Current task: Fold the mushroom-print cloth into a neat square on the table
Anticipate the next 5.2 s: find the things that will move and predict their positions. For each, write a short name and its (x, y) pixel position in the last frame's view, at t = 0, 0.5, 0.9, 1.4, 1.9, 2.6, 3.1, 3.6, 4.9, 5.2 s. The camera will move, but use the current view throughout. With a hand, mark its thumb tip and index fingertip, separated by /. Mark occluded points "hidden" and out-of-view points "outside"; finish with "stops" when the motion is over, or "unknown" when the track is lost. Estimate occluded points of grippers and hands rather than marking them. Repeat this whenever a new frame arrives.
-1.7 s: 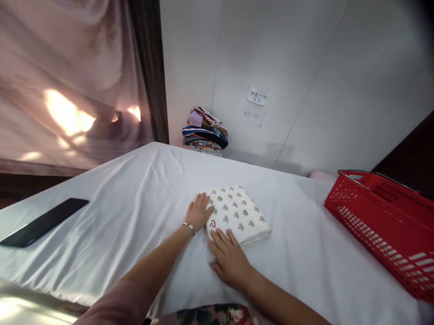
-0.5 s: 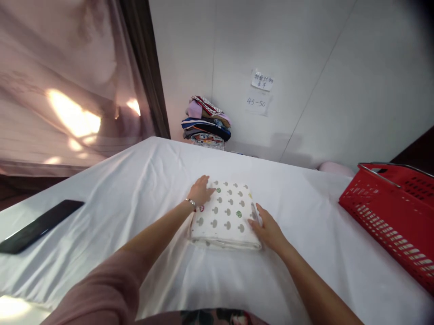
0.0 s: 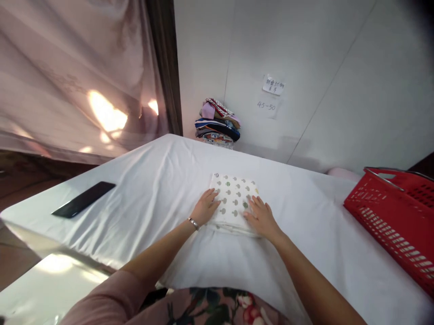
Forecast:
left hand: (218, 201)/(219, 194) (214, 225)/(218, 219) (219, 223)/(224, 219) (220, 221)/(223, 220) (218, 222)/(225, 224) (222, 224)/(223, 227) (220, 227)/(226, 226) (220, 210)/(223, 202) (219, 215)/(221, 203) (219, 215)/(221, 203)
right hand: (246, 213)/(247, 202) (246, 231)/(240, 224) (246, 229)/(240, 224) (243, 228)/(239, 223) (243, 223)/(238, 222) (240, 229)/(236, 223) (241, 230)/(235, 225) (226, 244)/(221, 220) (210, 184)/(212, 176) (211, 184)/(213, 176)

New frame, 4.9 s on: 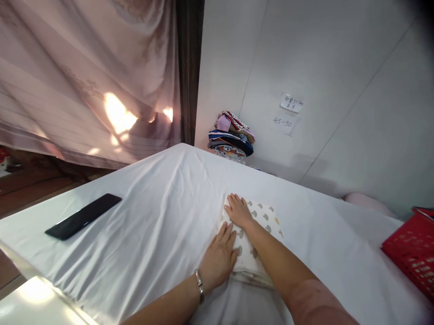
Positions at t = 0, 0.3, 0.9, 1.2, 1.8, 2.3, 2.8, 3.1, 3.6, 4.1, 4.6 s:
white mushroom-print cloth: (251, 235) (252, 237) (252, 235) (251, 235) (237, 239) (230, 236) (229, 236) (231, 235) (229, 238) (234, 245) (235, 241)
left hand: (236, 250)/(238, 234) (236, 251)/(239, 234) (233, 242)/(232, 225) (226, 229)/(216, 219) (221, 216)/(212, 205) (228, 235)/(227, 221) (235, 260)/(236, 238) (233, 261)/(235, 239) (236, 278)/(244, 260) (195, 253)/(200, 241) (193, 226)/(194, 225)
right hand: (225, 206)/(227, 196) (225, 206)/(227, 196) (269, 222)/(272, 210) (278, 234)/(286, 227) (269, 251)/(282, 237) (275, 234)/(274, 221) (273, 229)/(266, 219) (275, 229)/(268, 221) (250, 247)/(249, 229) (273, 266)/(275, 250) (260, 265)/(254, 264)

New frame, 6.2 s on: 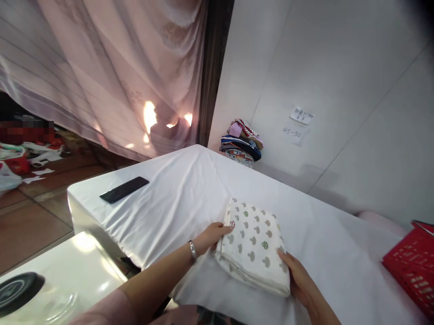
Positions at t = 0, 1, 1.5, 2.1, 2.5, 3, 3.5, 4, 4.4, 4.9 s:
white mushroom-print cloth: (254, 242) (274, 242) (273, 239) (272, 238) (272, 239) (270, 239) (272, 239) (267, 241) (264, 240) (266, 242)
left hand: (235, 227)/(233, 232) (236, 228)/(236, 223) (237, 213)/(240, 207) (237, 213)/(240, 206) (235, 211)/(242, 207) (233, 209)/(239, 206) (245, 221)/(249, 217) (260, 238)/(261, 226) (259, 238)/(261, 226) (245, 212)/(242, 206)
right hand: (278, 250)/(270, 247) (263, 252)/(261, 238) (255, 274)/(252, 248) (256, 279)/(255, 254) (257, 281)/(253, 258) (255, 283)/(249, 261) (256, 283)/(247, 261) (277, 232)/(277, 219) (274, 223)/(277, 215) (279, 220)/(281, 222)

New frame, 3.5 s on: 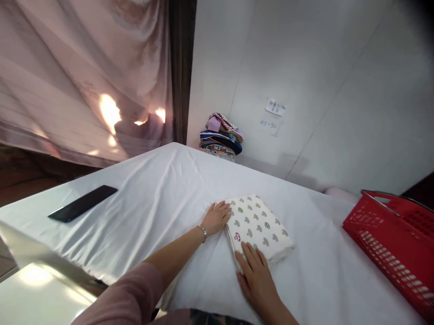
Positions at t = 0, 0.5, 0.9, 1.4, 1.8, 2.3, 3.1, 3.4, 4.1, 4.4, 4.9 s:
white mushroom-print cloth: (256, 227) (252, 230) (248, 230) (251, 232) (241, 215) (244, 212) (244, 210) (245, 212) stops
left hand: (230, 215)/(234, 210) (245, 229)/(246, 217) (244, 229)/(246, 218) (230, 206)/(226, 201) (229, 187)/(228, 180) (246, 222)/(247, 213) (268, 233)/(271, 220) (268, 234)/(271, 223) (266, 238)/(272, 226) (246, 240)/(251, 228) (216, 230)/(216, 230)
right hand: (244, 272)/(235, 254) (260, 221)/(259, 208) (258, 213)/(260, 204) (262, 209)/(264, 210) (258, 200)/(259, 206) (269, 213)/(266, 225) (275, 227)/(273, 222) (275, 230)/(273, 222) (273, 228)/(273, 220) (273, 230)/(273, 222) (274, 233)/(274, 224)

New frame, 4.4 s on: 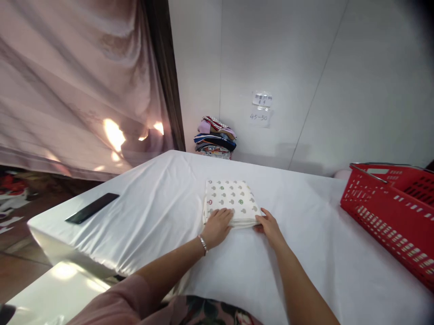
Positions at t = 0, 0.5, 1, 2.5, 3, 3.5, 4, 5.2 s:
white mushroom-print cloth: (231, 201) (230, 203) (230, 203) (232, 209) (232, 210) (236, 211) (227, 202) (223, 197)
left hand: (230, 226)/(234, 214) (199, 220)/(201, 220) (208, 217)/(204, 223) (209, 211)/(206, 208) (217, 218)/(219, 215) (214, 189)/(209, 189) (207, 181)/(203, 183) (201, 179)/(202, 181)
right hand: (256, 215)/(260, 208) (257, 218)/(261, 210) (256, 217)/(259, 210) (258, 213)/(263, 201) (238, 201)/(243, 194) (251, 203)/(260, 200) (242, 194)/(246, 195) (223, 224)/(208, 211)

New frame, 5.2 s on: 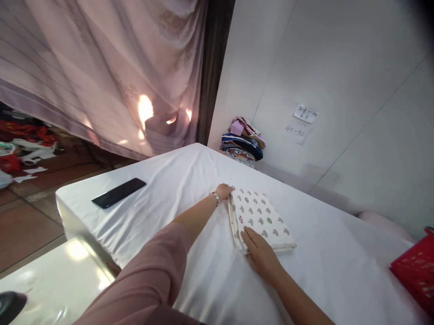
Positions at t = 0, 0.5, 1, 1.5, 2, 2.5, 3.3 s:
white mushroom-print cloth: (259, 218) (254, 231) (256, 231) (253, 232) (250, 234) (250, 236) (244, 223)
left hand: (234, 189)/(233, 191) (221, 210)/(219, 206) (233, 215)/(234, 205) (240, 215)/(238, 205) unknown
right hand: (256, 253)/(242, 232) (265, 279)/(245, 261) (239, 273)/(238, 243) (244, 250)/(246, 227) (262, 230)/(270, 221) (264, 216)/(269, 216) (250, 209)/(251, 200)

